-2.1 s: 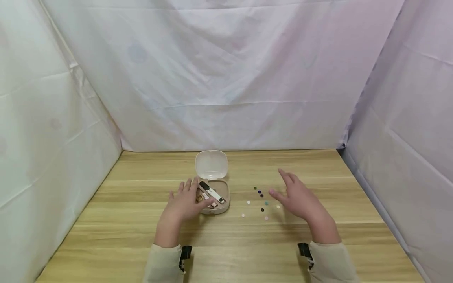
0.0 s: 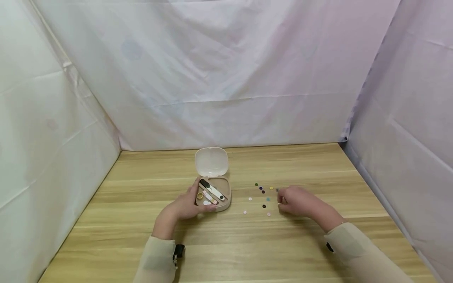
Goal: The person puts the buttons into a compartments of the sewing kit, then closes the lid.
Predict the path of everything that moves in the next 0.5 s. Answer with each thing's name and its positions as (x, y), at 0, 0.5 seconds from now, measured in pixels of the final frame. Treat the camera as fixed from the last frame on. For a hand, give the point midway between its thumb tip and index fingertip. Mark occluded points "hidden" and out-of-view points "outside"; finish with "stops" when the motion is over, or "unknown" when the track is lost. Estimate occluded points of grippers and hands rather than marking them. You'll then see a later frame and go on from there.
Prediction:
cream button: (279, 204) (269, 194)
right hand: (281, 207) (271, 197)

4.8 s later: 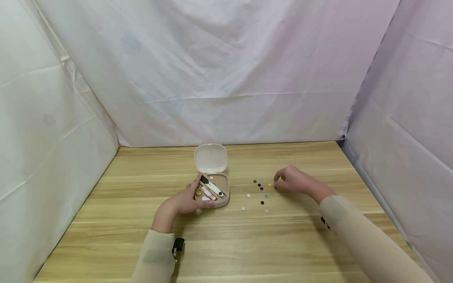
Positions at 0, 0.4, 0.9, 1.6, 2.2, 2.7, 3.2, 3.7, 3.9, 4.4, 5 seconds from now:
gray button: (275, 187) (275, 187) (275, 186) (275, 184) (263, 172) (247, 171) (228, 171) (215, 174) stops
right hand: (276, 185) (277, 190) (276, 190) (276, 187) (264, 175) (248, 172) (228, 173) (215, 177) stops

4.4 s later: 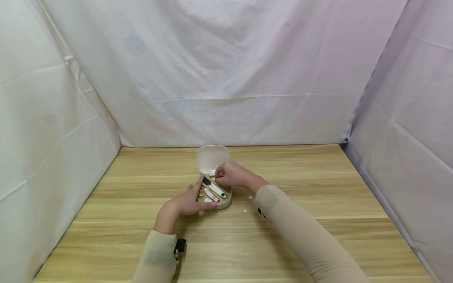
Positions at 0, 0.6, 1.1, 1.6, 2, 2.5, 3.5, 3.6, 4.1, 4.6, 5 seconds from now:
right hand: (216, 183) (216, 181) (218, 177) (230, 170) (244, 168) (263, 174) (274, 187) (274, 187) stops

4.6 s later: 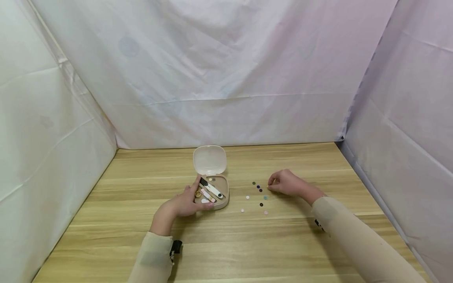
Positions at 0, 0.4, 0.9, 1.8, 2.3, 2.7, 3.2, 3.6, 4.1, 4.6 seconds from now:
yellow button: (268, 186) (268, 186) (266, 184) (255, 176) (246, 176) (237, 176) (225, 177) (220, 178) stops
right hand: (270, 189) (270, 190) (268, 187) (257, 179) (247, 179) (238, 178) (226, 180) (221, 181) stops

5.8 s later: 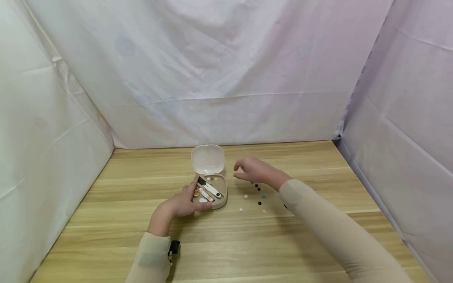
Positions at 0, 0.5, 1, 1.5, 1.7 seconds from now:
right hand: (235, 175) (249, 185) (260, 196) (264, 199) (264, 199)

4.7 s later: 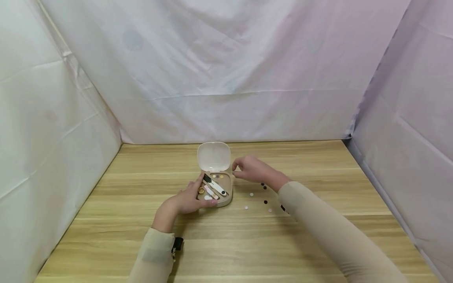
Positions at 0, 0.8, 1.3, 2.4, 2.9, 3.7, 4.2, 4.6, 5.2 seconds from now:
light blue button: (234, 172) (225, 175) stops
right hand: (234, 174) (225, 178) (226, 179) (226, 179) (228, 177) (244, 172) (258, 180) (266, 198) (270, 211)

